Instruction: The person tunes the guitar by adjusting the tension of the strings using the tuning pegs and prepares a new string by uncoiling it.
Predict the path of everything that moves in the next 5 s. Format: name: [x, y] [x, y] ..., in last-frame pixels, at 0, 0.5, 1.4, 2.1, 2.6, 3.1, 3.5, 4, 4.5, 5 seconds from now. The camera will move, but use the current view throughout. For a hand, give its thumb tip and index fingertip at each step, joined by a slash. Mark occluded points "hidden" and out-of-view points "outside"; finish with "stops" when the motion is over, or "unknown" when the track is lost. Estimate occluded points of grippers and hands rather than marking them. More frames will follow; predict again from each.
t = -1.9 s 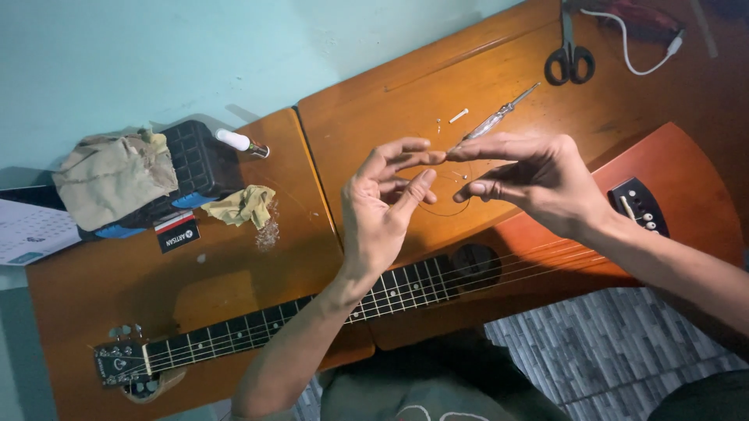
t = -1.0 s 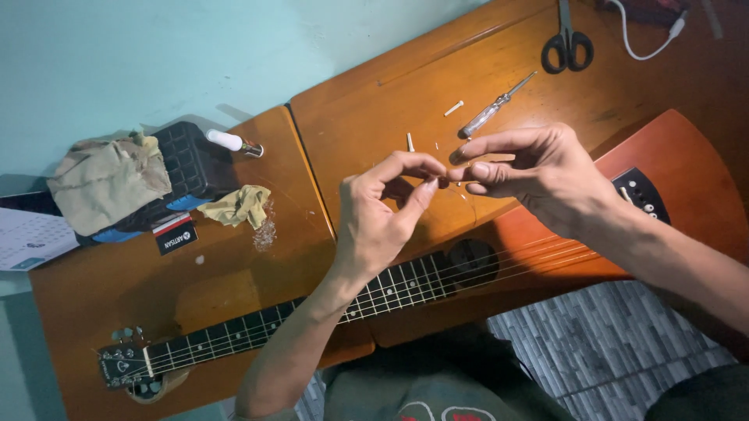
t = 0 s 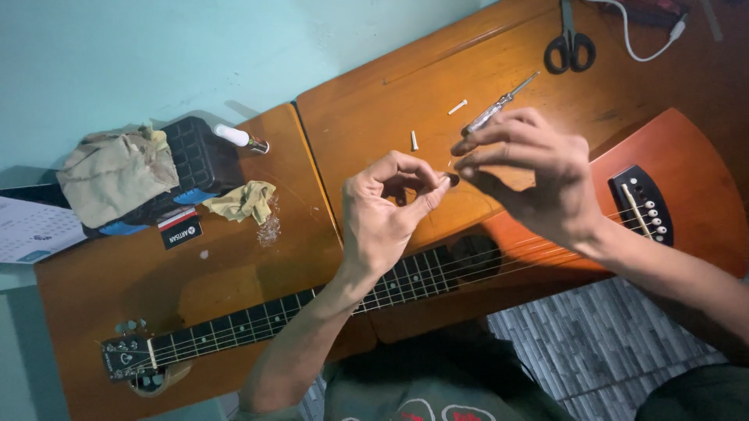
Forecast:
thin coiled guitar string: [452, 199] [444, 205] [478, 166] [434, 181] [367, 203] [365, 222] [373, 206] [378, 109] [366, 116] [366, 116]
thin coiled guitar string: [454, 196] [447, 202] [481, 164] [436, 171] [383, 175] [387, 194] [384, 183] [462, 170] [486, 225] [391, 371]
left hand: [450, 182]/[436, 185] [449, 179]/[439, 145] [487, 141]/[502, 149] [428, 171]/[454, 152] [357, 206]/[382, 180] [354, 215]/[380, 199] [354, 195]/[378, 181] [352, 110]/[366, 100] [395, 126]/[406, 109] [353, 383]/[367, 375]
right hand: [460, 172]/[462, 163] [483, 161]/[480, 155] [526, 125]/[524, 116] [462, 128]/[459, 121] [394, 151]/[396, 152] [400, 170]/[399, 171] [403, 155]/[403, 159] [519, 119]/[521, 123] [549, 200]/[539, 194] [441, 318]/[422, 304]

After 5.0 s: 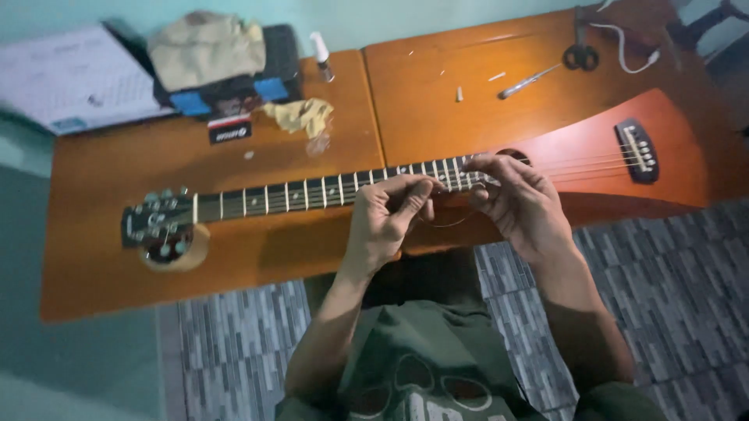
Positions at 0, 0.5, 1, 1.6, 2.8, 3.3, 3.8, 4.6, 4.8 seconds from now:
thin coiled guitar string: [452, 202] [429, 262] [402, 240] [360, 232] [365, 245] [371, 238] [362, 255] [374, 263] [372, 261]
left hand: [432, 184]/[443, 184] [397, 255]/[409, 251] [373, 231]/[374, 228] [337, 235]/[340, 226] [319, 243]/[340, 248] [318, 240]/[338, 233] [331, 248]/[350, 241] [349, 258]/[367, 260] [348, 263]/[368, 268]
right hand: [498, 165]/[480, 160] [447, 244]/[446, 222] [417, 217]/[419, 211] [377, 228]/[370, 234] [386, 225]/[389, 209] [409, 216]/[404, 219] [372, 253]/[369, 255] [389, 233]/[379, 223] [383, 228]/[381, 226]

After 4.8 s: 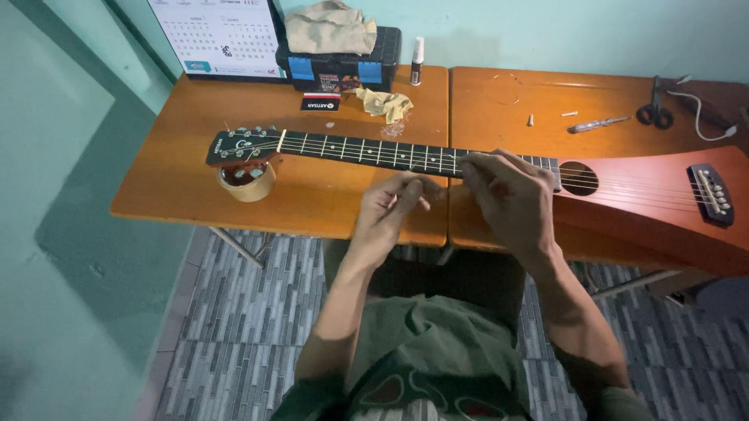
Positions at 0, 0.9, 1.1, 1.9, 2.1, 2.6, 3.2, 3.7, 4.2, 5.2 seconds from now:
thin coiled guitar string: [442, 192] [445, 191] [443, 199] [449, 203] [458, 201] [456, 200] [444, 197] [456, 208] [459, 201] [442, 195]
left hand: [423, 182]/[441, 191] [399, 175]/[421, 186] [409, 179]/[433, 189] [413, 177]/[433, 194] [418, 182]/[437, 203] [427, 194]/[433, 223] [432, 193]/[437, 223] [439, 190]/[439, 228] [430, 195]/[443, 211] [423, 184]/[440, 204]
right hand: [460, 167]/[458, 165] [487, 195]/[477, 188] [464, 207]/[454, 199] [479, 204]/[469, 196] [495, 180]/[496, 171] [484, 172]/[481, 166] [459, 220]/[431, 172] [476, 197]/[472, 172] [482, 171]/[480, 166] [462, 234]/[445, 175]

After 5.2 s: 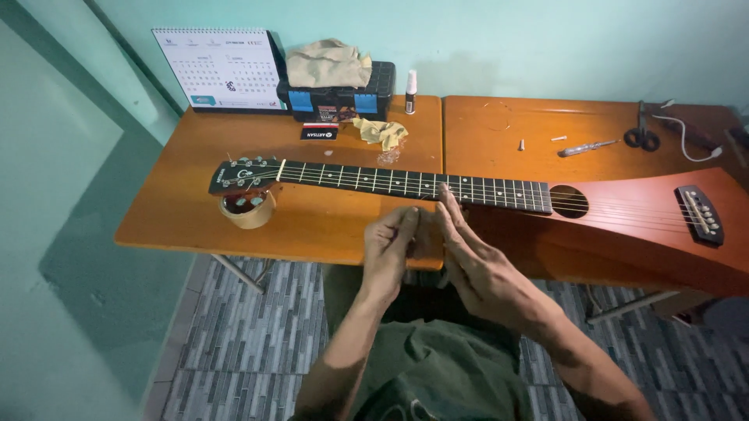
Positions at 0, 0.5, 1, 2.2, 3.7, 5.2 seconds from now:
thin coiled guitar string: [433, 222] [449, 238] [444, 231] [421, 222] [421, 233] [433, 237]
left hand: [415, 211]/[432, 231] [428, 225]/[432, 250] [411, 223]/[422, 229] [391, 220]/[393, 238] [400, 217]/[406, 213] [411, 221]/[419, 245]
right hand: [454, 260]/[434, 203] [478, 216]/[474, 192] [477, 212]/[467, 207] [450, 212]/[433, 205] [454, 227]/[446, 223] [465, 194]/[465, 192]

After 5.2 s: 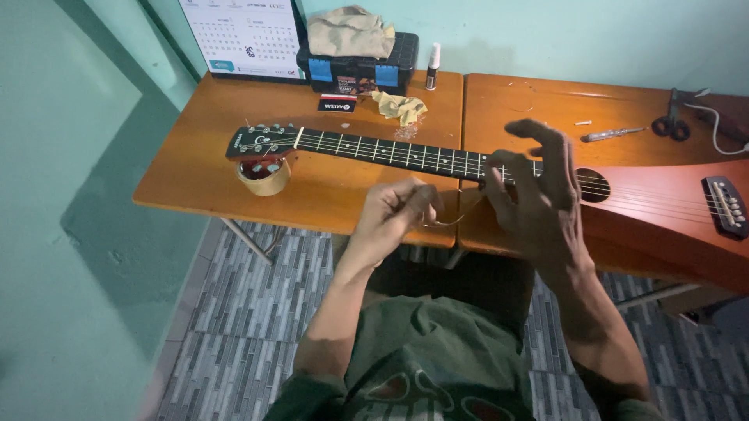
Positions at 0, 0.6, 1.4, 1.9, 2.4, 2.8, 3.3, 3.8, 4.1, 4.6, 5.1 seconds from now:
thin coiled guitar string: [454, 206] [444, 197] [452, 198] [459, 201] [461, 201] [461, 196] [469, 210] [454, 188] [446, 180] [455, 180] [472, 202]
left hand: [433, 187]/[441, 211] [429, 183]/[431, 165] [432, 190]/[439, 178] [444, 200]/[433, 169] [434, 193]/[426, 158] [439, 189]/[444, 175] [441, 194]/[445, 185] [412, 179]/[416, 179] [413, 176]/[414, 174] [422, 181]/[424, 178] [437, 189]/[448, 184]
right hand: [489, 164]/[490, 162] [462, 187]/[456, 182] [471, 174]/[458, 173] [485, 174]/[470, 158] [486, 181]/[459, 174] [489, 176]/[462, 167] [495, 179]/[476, 160] [495, 196]/[489, 167] [487, 207]/[467, 202] [495, 209]/[481, 175] [495, 186]/[491, 170]

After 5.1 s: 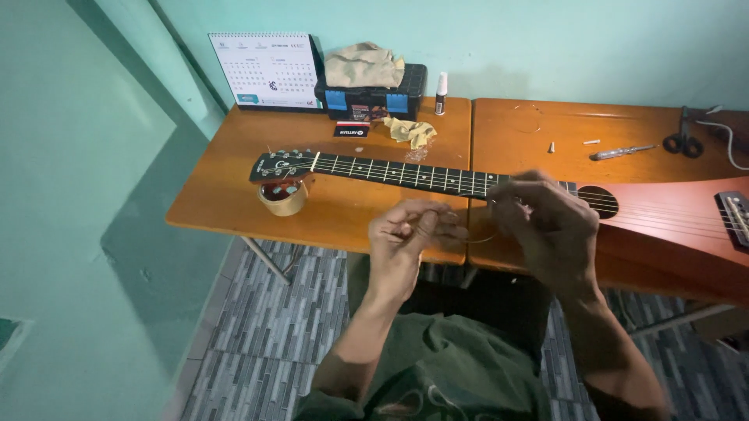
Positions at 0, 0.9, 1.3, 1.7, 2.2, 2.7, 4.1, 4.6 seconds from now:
thin coiled guitar string: [473, 220] [468, 227] [466, 225] [469, 234] [470, 241] [472, 234] [447, 257] [453, 257]
left hand: [439, 208]/[450, 204] [438, 211]/[444, 210] [426, 209]/[437, 211] [447, 225]/[437, 191] [450, 220]/[439, 196] [454, 222]/[446, 208] [469, 220]/[492, 206] [461, 226]/[480, 199]
right hand: [494, 205]/[489, 189] [491, 223]/[485, 211] [487, 219]/[489, 209] [487, 223]/[483, 214] [498, 209]/[487, 214] [483, 228]/[481, 201] [451, 276]/[443, 275] [462, 279]/[452, 272]

